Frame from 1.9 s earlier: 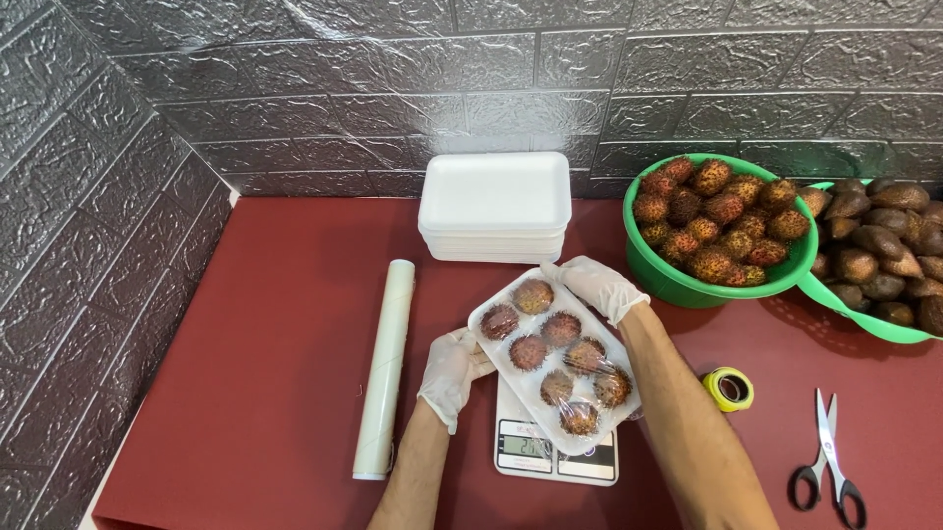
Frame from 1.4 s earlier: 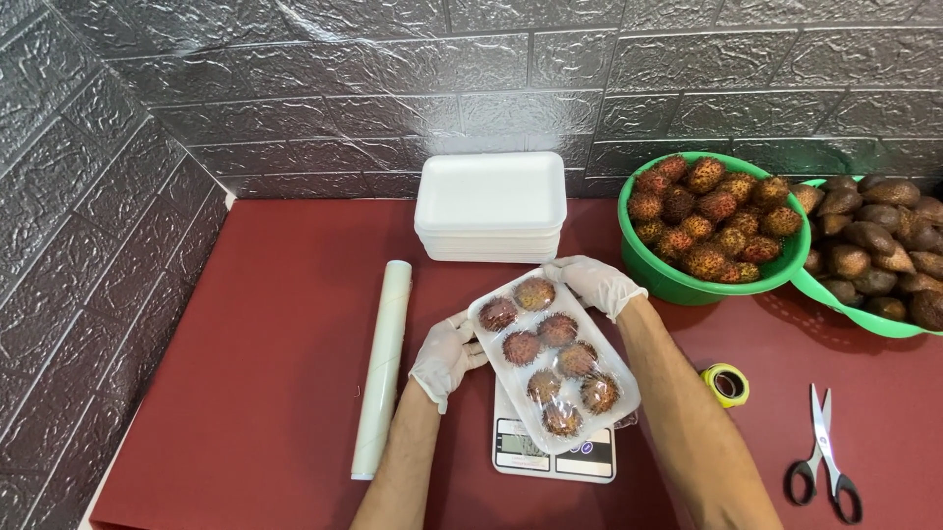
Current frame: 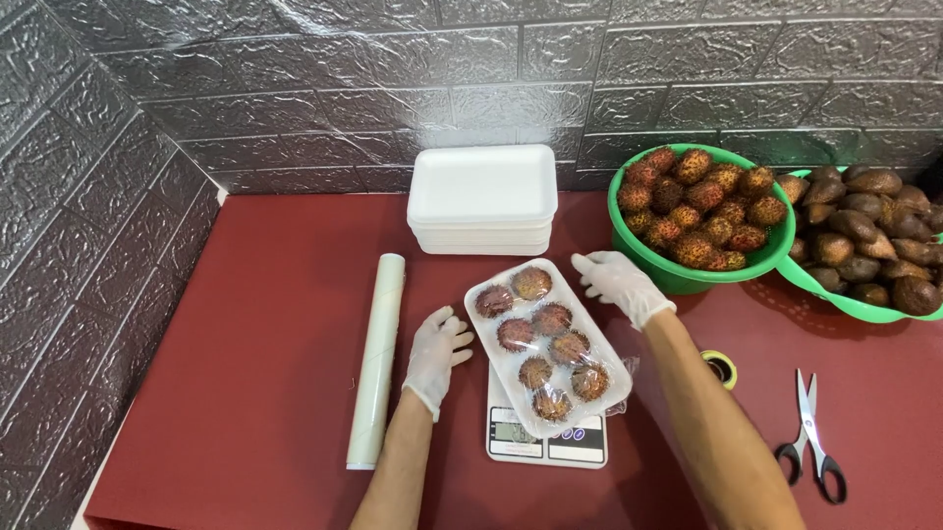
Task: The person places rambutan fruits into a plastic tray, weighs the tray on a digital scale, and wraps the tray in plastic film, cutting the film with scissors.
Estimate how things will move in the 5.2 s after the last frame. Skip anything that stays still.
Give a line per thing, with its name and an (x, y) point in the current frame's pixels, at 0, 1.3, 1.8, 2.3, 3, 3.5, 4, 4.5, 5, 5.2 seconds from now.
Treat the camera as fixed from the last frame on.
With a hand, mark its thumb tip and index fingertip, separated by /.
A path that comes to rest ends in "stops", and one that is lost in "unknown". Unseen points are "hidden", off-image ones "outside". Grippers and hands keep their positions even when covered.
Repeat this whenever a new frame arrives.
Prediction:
left hand: (453, 319)/(449, 311) (483, 369)/(474, 344) (482, 376)/(470, 347) (470, 375)/(463, 351) (490, 370)/(469, 350) (485, 356)/(491, 325) (486, 344)/(501, 316) (479, 341)/(482, 327) (492, 325)/(500, 323) (493, 330)/(496, 324)
right hand: (564, 254)/(580, 263) (588, 322)/(585, 328) (597, 320)/(597, 330) (606, 320)/(602, 331) (596, 308)/(580, 303) (580, 314)/(567, 314) (590, 325)/(585, 292) (596, 334)/(572, 305) (585, 321)/(564, 320) (576, 300)/(570, 320)

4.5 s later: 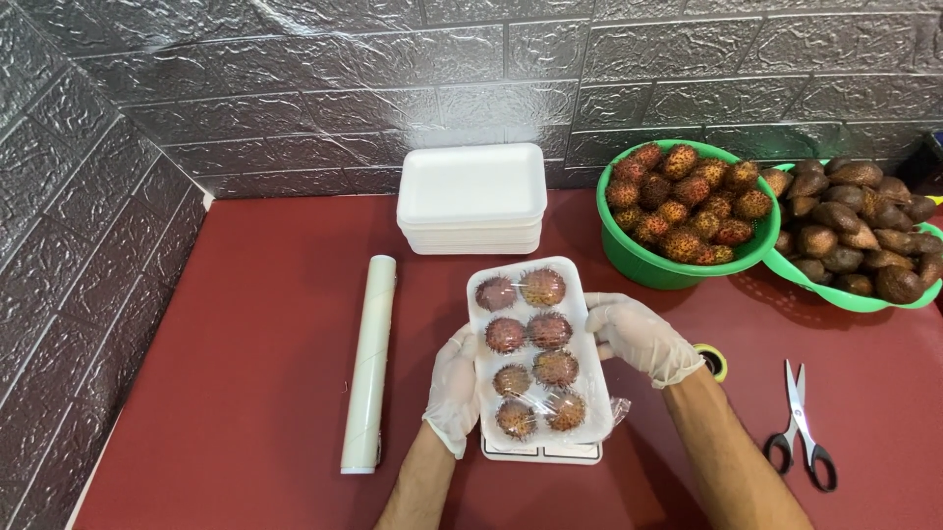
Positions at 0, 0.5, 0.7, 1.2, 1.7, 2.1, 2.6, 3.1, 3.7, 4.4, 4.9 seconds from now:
left hand: (468, 340)/(471, 326) (480, 324)/(488, 321) (481, 328)/(484, 323) (471, 313)/(486, 318) (468, 317)/(470, 304) (482, 317)/(460, 281) (478, 307)/(489, 298) (467, 285)/(503, 294) (468, 292)/(510, 297) (457, 284)/(517, 289) (462, 289)/(514, 286)
right hand: (582, 330)/(558, 303) (570, 317)/(550, 317) (561, 297)/(557, 317) (553, 285)/(550, 315) (560, 287)/(551, 290) (549, 287)/(542, 303) (528, 278)/(510, 308) (541, 279)/(511, 306) (530, 279)/(509, 312) (551, 282)/(511, 304) (503, 269)/(500, 300)

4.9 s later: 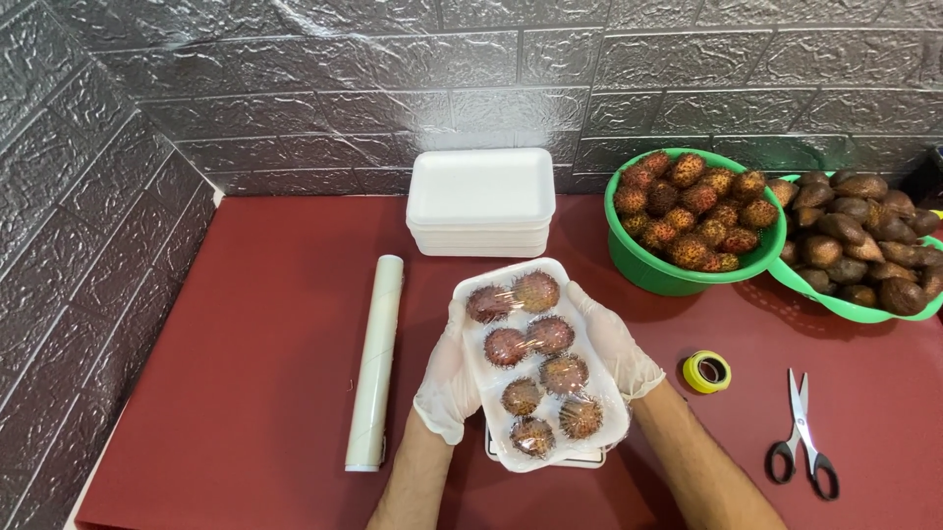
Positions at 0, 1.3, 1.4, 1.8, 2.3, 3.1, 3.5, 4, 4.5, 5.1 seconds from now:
white foam tray of rambutans: (541, 364) (530, 363) (526, 364) (524, 367) (517, 359) (538, 367) (544, 383) (523, 365) stops
piece of clear plastic film: (541, 364) (530, 363) (526, 364) (524, 367) (517, 359) (538, 367) (544, 383) (523, 365) (527, 362) (530, 360)
left hand: (470, 291)/(521, 290) (443, 301)/(495, 285) (445, 300)/(496, 285) (454, 302)/(501, 289) (451, 300)/(494, 288) (420, 263)/(453, 255) (515, 333)/(528, 296) (474, 334)/(468, 303) (462, 339)/(464, 315) (462, 341)/(464, 315)
right hand: (512, 272)/(507, 303) (561, 278)/(508, 304) (558, 277)/(501, 307) (559, 276)/(507, 304) (572, 298)/(561, 289) (570, 324)/(549, 309) (566, 294)/(544, 304) (618, 319)/(605, 329) (614, 320)/(612, 333) (633, 310)/(627, 312)

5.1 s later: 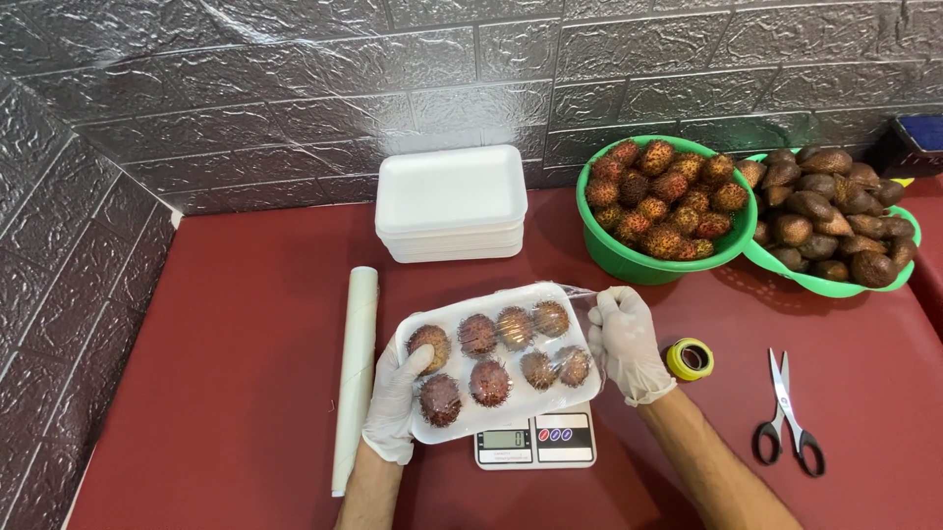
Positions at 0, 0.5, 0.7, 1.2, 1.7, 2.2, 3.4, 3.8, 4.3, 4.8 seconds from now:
white foam tray of rambutans: (498, 362) (503, 362) (506, 361) (509, 361) (509, 366) (510, 366) (524, 378) (523, 378) (512, 356) (520, 349)
piece of clear plastic film: (505, 359) (508, 359) (510, 358) (512, 358) (512, 363) (514, 364) (528, 377) (528, 378) (516, 354) (522, 349)
left hand: (433, 347)/(435, 319) (434, 347)/(440, 320) (436, 347)/(443, 319) (443, 348)/(445, 327) (442, 350)/(444, 328) (440, 352)/(445, 329) (458, 359)/(460, 333) (454, 358)/(459, 334) (452, 320)/(441, 310) (437, 315)/(432, 303)
right hand: (606, 299)/(600, 301) (585, 295)/(599, 316) (568, 299)/(563, 305) (569, 296)/(575, 304) (615, 284)/(567, 297) (594, 294)/(579, 304) (587, 294)/(562, 308) (605, 286)/(554, 302) (572, 323)/(560, 304) (603, 315)/(602, 299)

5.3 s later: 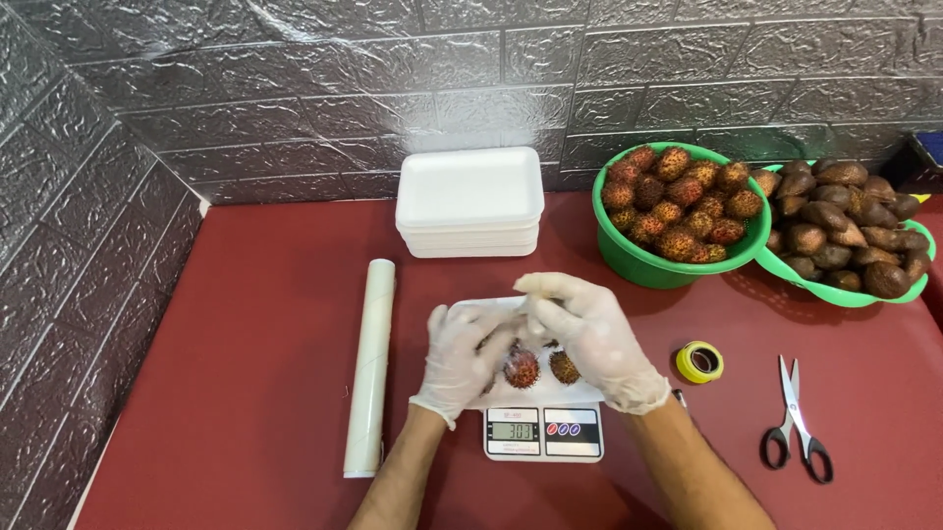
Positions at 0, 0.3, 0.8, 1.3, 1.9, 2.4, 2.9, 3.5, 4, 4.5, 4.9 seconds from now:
piece of clear plastic film: (510, 330) (457, 325) (367, 316) (501, 360) (512, 383) (528, 400) (542, 415) hidden hidden (720, 288) (731, 292)
left hand: (517, 330)/(520, 313) (432, 309)/(441, 311) (342, 293)/(337, 286) (472, 366)/(493, 348) (513, 368)/(513, 356) (551, 446)/(557, 435) (548, 417)/(551, 404) (526, 380)/(538, 351) (457, 343)/(464, 323) (427, 344)/(430, 322) (372, 355)/(336, 323)
right hand: (530, 304)/(514, 282) (492, 325)/(489, 289) (467, 368)/(471, 330) (489, 349)/(477, 321) (517, 406)/(511, 353) (551, 439)/(546, 428) (556, 426)/(549, 400) (675, 319)/(676, 322) (722, 280)/(733, 301) (719, 290)/(730, 289) (682, 313)/(677, 311)

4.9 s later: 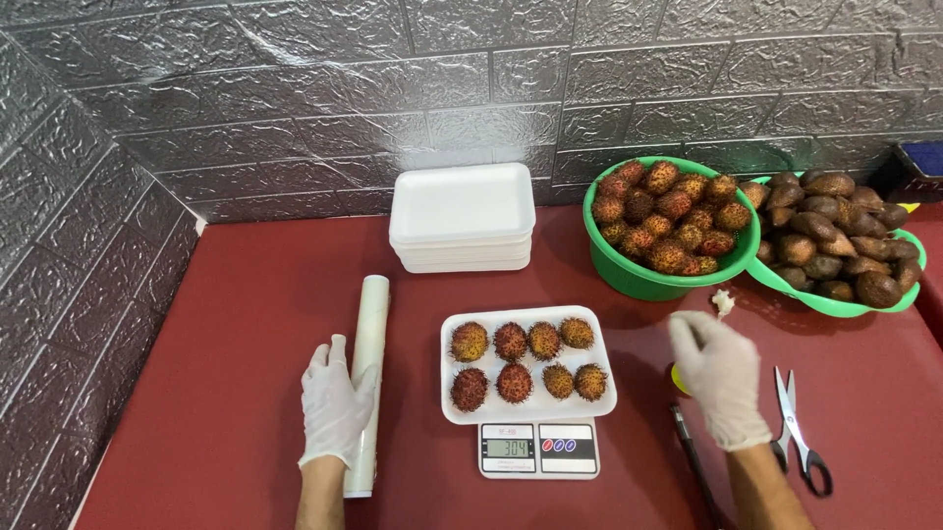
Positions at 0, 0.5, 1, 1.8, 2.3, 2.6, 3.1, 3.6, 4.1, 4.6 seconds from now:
roll of plastic film: (367, 386) (367, 386) (367, 386) (367, 386) (367, 386) (373, 379) (367, 382) (399, 382) (392, 386) (437, 391)
left hand: (371, 369)/(335, 338) (440, 362)/(457, 345) (447, 353)/(444, 332) (403, 356)/(401, 336) (413, 359)/(415, 343) (384, 361)/(394, 363) (379, 379)/(348, 351) (414, 393)/(397, 341) (404, 388)/(387, 345) (427, 381)/(424, 343)
right hand: (675, 320)/(670, 318) (600, 354)/(593, 337) (623, 353)/(623, 338) (648, 354)/(639, 341) (607, 412)/(676, 340) (578, 439)/(645, 367) (619, 405)/(655, 362) (640, 401)/(630, 387) (614, 410)/(648, 363) (573, 400)/(564, 382)

